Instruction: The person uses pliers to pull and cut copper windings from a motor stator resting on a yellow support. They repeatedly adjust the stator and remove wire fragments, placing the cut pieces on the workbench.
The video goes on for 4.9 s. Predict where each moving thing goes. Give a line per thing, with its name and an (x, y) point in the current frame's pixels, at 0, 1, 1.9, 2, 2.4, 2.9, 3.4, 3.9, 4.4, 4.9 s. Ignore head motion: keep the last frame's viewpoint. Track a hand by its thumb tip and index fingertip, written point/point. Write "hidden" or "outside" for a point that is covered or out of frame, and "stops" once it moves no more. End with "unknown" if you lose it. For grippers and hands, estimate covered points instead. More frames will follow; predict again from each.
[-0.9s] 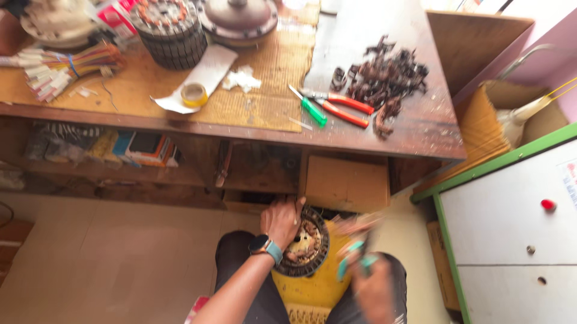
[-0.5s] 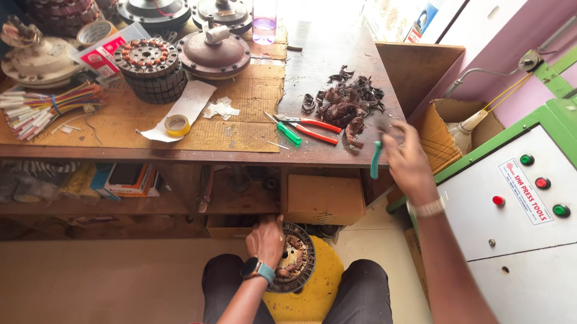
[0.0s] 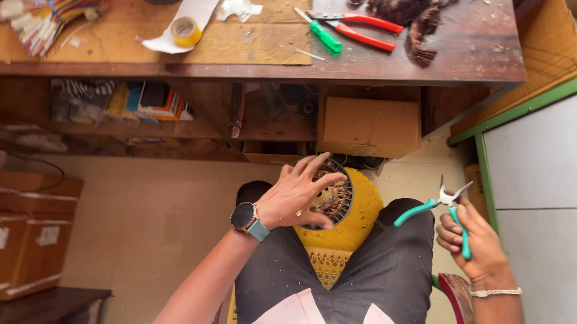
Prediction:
teal-handled pliers: (447, 203) (364, 238) (349, 241) (342, 240) (345, 235) (350, 242) (329, 236) (343, 241) (345, 237) (364, 214)
left hand: (329, 227)/(339, 176) (313, 153)/(297, 154) (326, 159)/(319, 151) (324, 159)/(318, 153) (322, 157)/(320, 156) (318, 156)/(317, 155) (321, 158)/(310, 155) (350, 195)/(358, 167) (352, 196)/(354, 165) (354, 179)/(349, 156)
right hand: (456, 207)/(443, 194) (373, 245)/(371, 227) (342, 241)/(347, 225) (344, 242)/(347, 224) (339, 241)/(351, 232) (342, 248)/(327, 251) (326, 241)/(335, 230) (349, 250)/(327, 240) (339, 249)/(340, 244) (355, 222)/(357, 207)

